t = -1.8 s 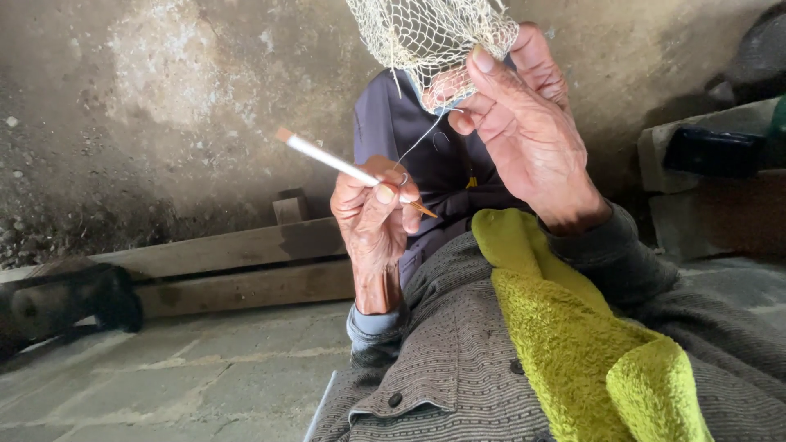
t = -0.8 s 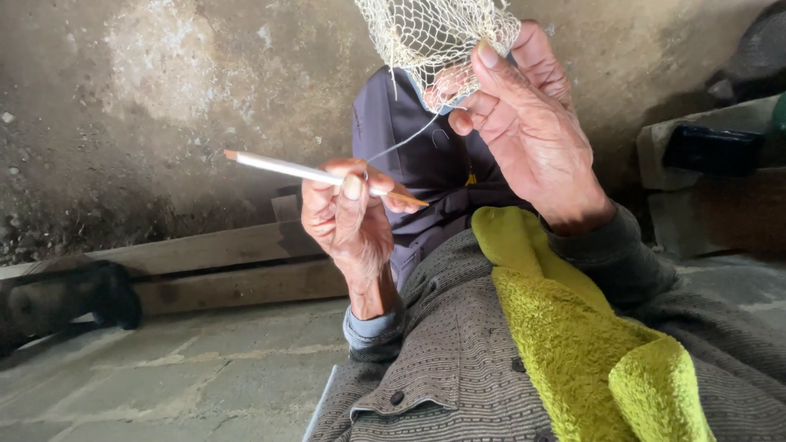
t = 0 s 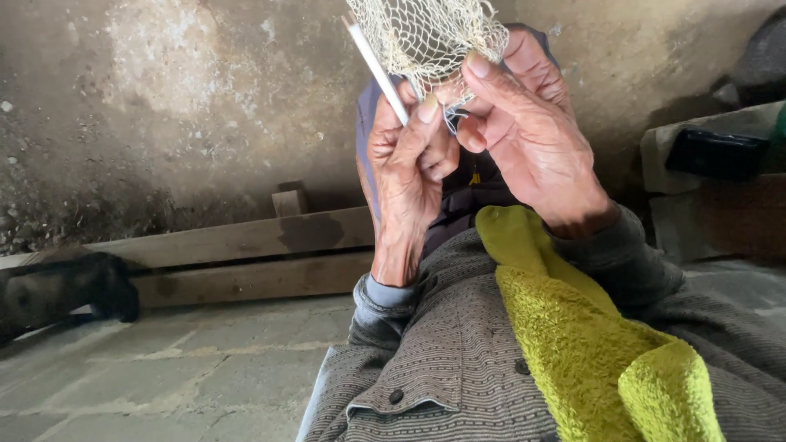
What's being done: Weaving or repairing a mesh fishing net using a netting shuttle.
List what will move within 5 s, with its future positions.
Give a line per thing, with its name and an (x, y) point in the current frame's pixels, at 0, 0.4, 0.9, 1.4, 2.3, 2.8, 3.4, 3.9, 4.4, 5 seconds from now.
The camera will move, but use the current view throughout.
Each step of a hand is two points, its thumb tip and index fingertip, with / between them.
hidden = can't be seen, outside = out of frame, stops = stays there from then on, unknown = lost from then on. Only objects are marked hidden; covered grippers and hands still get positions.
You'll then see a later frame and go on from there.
wooden netting shuttle wound with white thread: (391, 96) (375, 102) (390, 93) (367, 122) (384, 81) (389, 70) (390, 73) (427, 119) (430, 121) (440, 124)
cream mesh fishing net: (430, 41) (433, 43) (441, 43) (454, 36) (449, 36) (460, 36) (463, 39) (449, 40) (445, 42) (452, 43)
left hand: (431, 110)/(421, 94) (425, 101)/(412, 126) (433, 101)/(426, 100) (408, 119)/(413, 118) (440, 93)/(424, 69) (443, 70)/(432, 66) (437, 74)/(436, 65) (463, 130)/(458, 133) (467, 132)/(462, 130) (473, 139)/(470, 151)
right hand: (473, 67)/(491, 66) (483, 66)/(497, 60) (493, 56)/(501, 58) (497, 54)/(514, 63) (484, 61)/(493, 61) (472, 78)/(484, 54) (465, 82)/(480, 52) (469, 72)/(474, 50) (466, 77)/(472, 40) (475, 75)/(480, 48)

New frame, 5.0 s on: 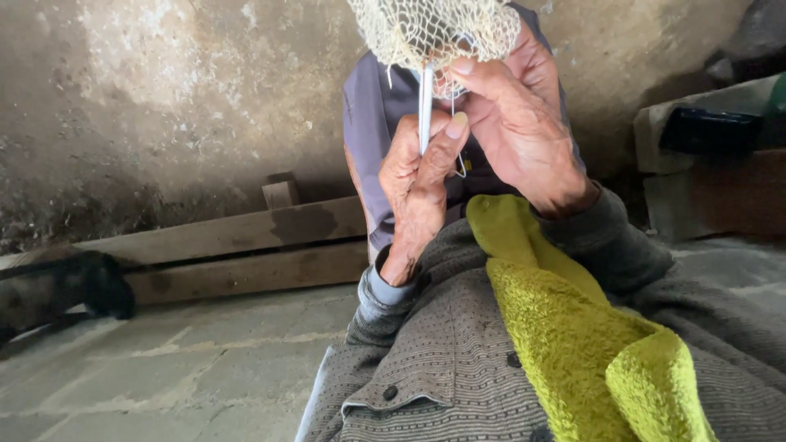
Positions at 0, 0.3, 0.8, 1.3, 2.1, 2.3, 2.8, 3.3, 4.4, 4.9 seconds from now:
wooden netting shuttle wound with white thread: (425, 119) (425, 120) (419, 119) (363, 132) (388, 110) (384, 113) (368, 100) (354, 97) (318, 103) (382, 153)
cream mesh fishing net: (435, 32) (435, 29) (433, 26) (421, 32) (427, 36) (423, 37) (425, 31) (422, 30) (412, 33) (400, 29)
left hand: (459, 134)/(457, 146) (461, 133)/(457, 147) (454, 132)/(448, 137) (407, 135)/(400, 127) (425, 116)/(419, 113) (431, 121)/(416, 108) (416, 115)/(412, 113) (392, 112)/(406, 109) (338, 124)/(370, 128) (397, 190)/(436, 206)
right hand: (460, 66)/(464, 37) (454, 68)/(454, 30) (460, 63)/(457, 35) (441, 104)/(441, 28) (452, 107)/(452, 43) (455, 106)/(456, 47) (458, 106)/(465, 49) (452, 105)/(458, 61) (444, 115)/(452, 76) (457, 60)/(461, 49)

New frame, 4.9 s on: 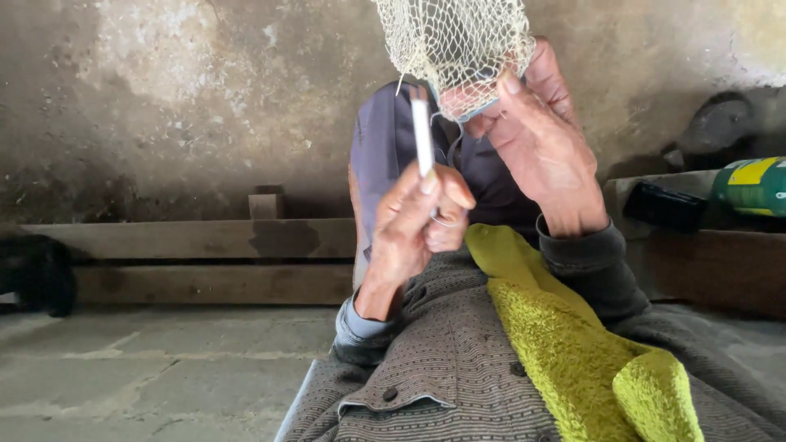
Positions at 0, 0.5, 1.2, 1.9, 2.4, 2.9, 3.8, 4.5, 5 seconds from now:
wooden netting shuttle wound with white thread: (424, 150) (552, 221) (293, 133) (362, 159) (427, 211) (448, 210) (482, 181) (464, 169) (460, 165)
cream mesh fishing net: (457, 47) (467, 46) (474, 46) (472, 52) (475, 56) (481, 51) (492, 54) stops
small blue mesh gauge stick: (476, 109) (489, 101) (485, 100) (479, 112) (484, 115) (485, 107) (493, 110) hidden hidden
left hand: (432, 185)/(465, 204) (554, 245)/(578, 246) (321, 149)/(348, 130) (409, 169)/(408, 140) (456, 205)/(454, 179) (436, 287)/(463, 190) (480, 200)/(490, 169) (465, 184)/(468, 153) (461, 180)/(465, 148)
right hand: (501, 80)/(505, 72) (522, 63)/(525, 43) (516, 69)/(537, 61) (511, 90)/(525, 70) (513, 95)/(525, 77) (518, 86)/(540, 65) (529, 80)/(537, 71) (530, 80)/(547, 79) (527, 85)/(552, 78)

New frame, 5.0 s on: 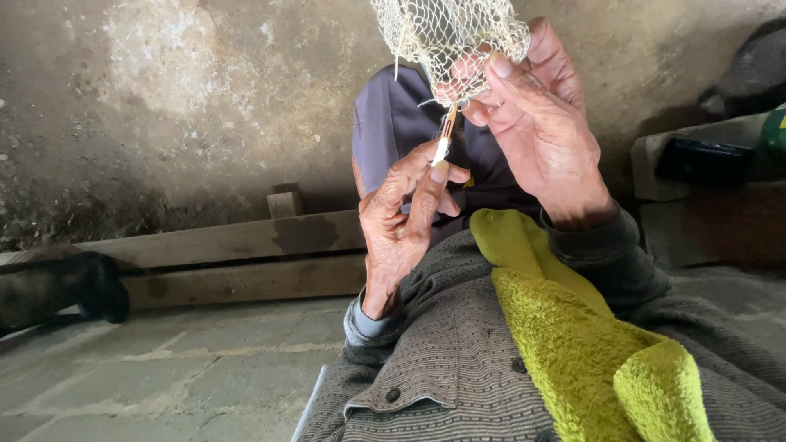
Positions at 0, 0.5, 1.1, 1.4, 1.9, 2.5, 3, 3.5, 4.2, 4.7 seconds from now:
wooden netting shuttle wound with white thread: (437, 160) (429, 151) (447, 129) (445, 131) (452, 128) (452, 107) (451, 79) (449, 126) (480, 195) (378, 142)
cream mesh fishing net: (452, 38) (438, 42) (438, 42) (464, 36) (443, 42) (435, 30) (427, 32) (438, 34) (428, 45) (432, 44)
left hand: (439, 175)/(440, 141) (427, 161)/(426, 145) (443, 138)/(437, 134) (439, 139)/(438, 125) (448, 136)/(430, 131) (462, 120)/(452, 75) (452, 96)/(440, 72) (448, 158)/(447, 136) (452, 242)/(455, 223) (350, 210)/(349, 173)
right hand: (497, 67)/(523, 57) (496, 68)/(520, 45) (496, 65)/(508, 59) (511, 47)/(528, 37) (486, 63)/(500, 61) (471, 73)/(497, 62) (466, 82)/(495, 67) (461, 79)/(496, 67) (490, 67)/(496, 57) (480, 71)/(486, 63)

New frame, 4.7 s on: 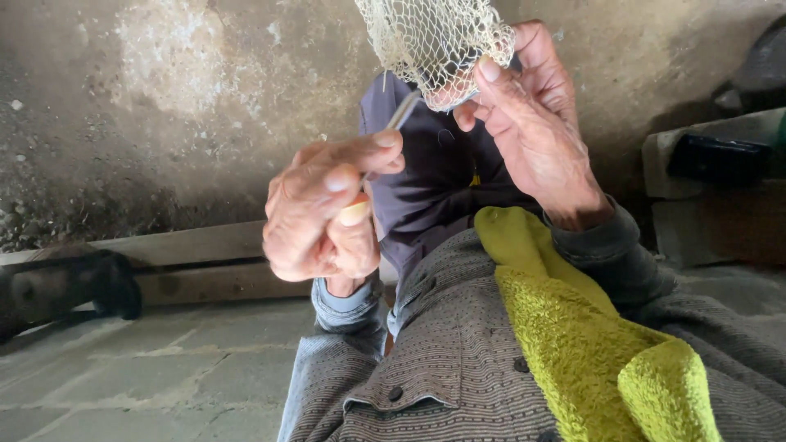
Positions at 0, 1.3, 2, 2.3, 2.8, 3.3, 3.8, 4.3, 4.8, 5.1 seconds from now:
wooden netting shuttle wound with white thread: (382, 141) (399, 132) (387, 137) (366, 147) (395, 131) (407, 139) (390, 149) (348, 166) (355, 170) (364, 159)
cream mesh fishing net: (437, 42) (445, 44) (445, 43) (450, 41) (453, 44) (447, 41) (422, 35) (392, 19) (377, 45) (389, 43)
small blue mesh gauge stick: (457, 102) (470, 97) hidden hidden hidden hidden hidden (425, 93) (403, 112) (411, 107)
left hand: (354, 210)/(353, 173) (357, 138)/(357, 128) (356, 148)/(366, 133) (342, 158)/(341, 149) (407, 114)/(423, 121) (431, 113)/(438, 108) (419, 123)/(427, 120) (377, 135)/(379, 123) (391, 133)/(374, 115) (397, 125)/(392, 118)
right hand: (486, 68)/(492, 60) (489, 60)/(501, 51) (487, 68)/(500, 51) (494, 60)/(505, 51) (494, 64)/(512, 50) (489, 68)/(502, 50) (444, 91)/(472, 80) (437, 50)/(465, 20) (402, 75)/(454, 84) (403, 74)/(444, 76)

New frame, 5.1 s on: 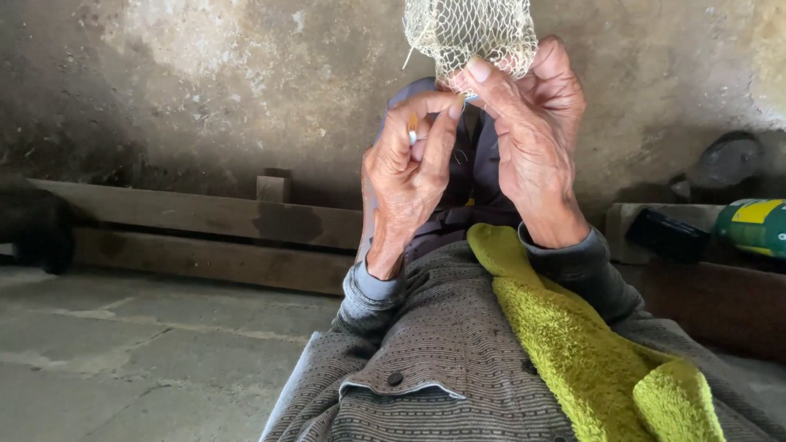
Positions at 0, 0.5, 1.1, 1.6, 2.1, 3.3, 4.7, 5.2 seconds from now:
wooden netting shuttle wound with white thread: (413, 138) (403, 140) (416, 136) (422, 145) (422, 145) (438, 151) (419, 154) (445, 178)
cream mesh fishing net: (470, 37) (488, 38) (489, 48) (483, 53) (492, 57) (492, 60) (495, 59) (484, 59)
small blue mesh gauge stick: (472, 99) (473, 94) hidden hidden hidden (489, 107) (492, 107) (474, 104)
left hand: (452, 114)/(452, 105) (441, 117)/(442, 101) (461, 114)/(458, 108) (447, 125)/(453, 115) (447, 122)/(453, 117) (439, 167)/(442, 151) (421, 136)/(418, 121) (428, 172)/(434, 163)
right hand: (475, 67)/(509, 80) (489, 59)/(520, 73) (484, 68)/(522, 81) (487, 72)/(527, 86) (494, 76)/(531, 86) (496, 73)/(518, 73) (502, 70)/(515, 49) (494, 102)/(509, 77)

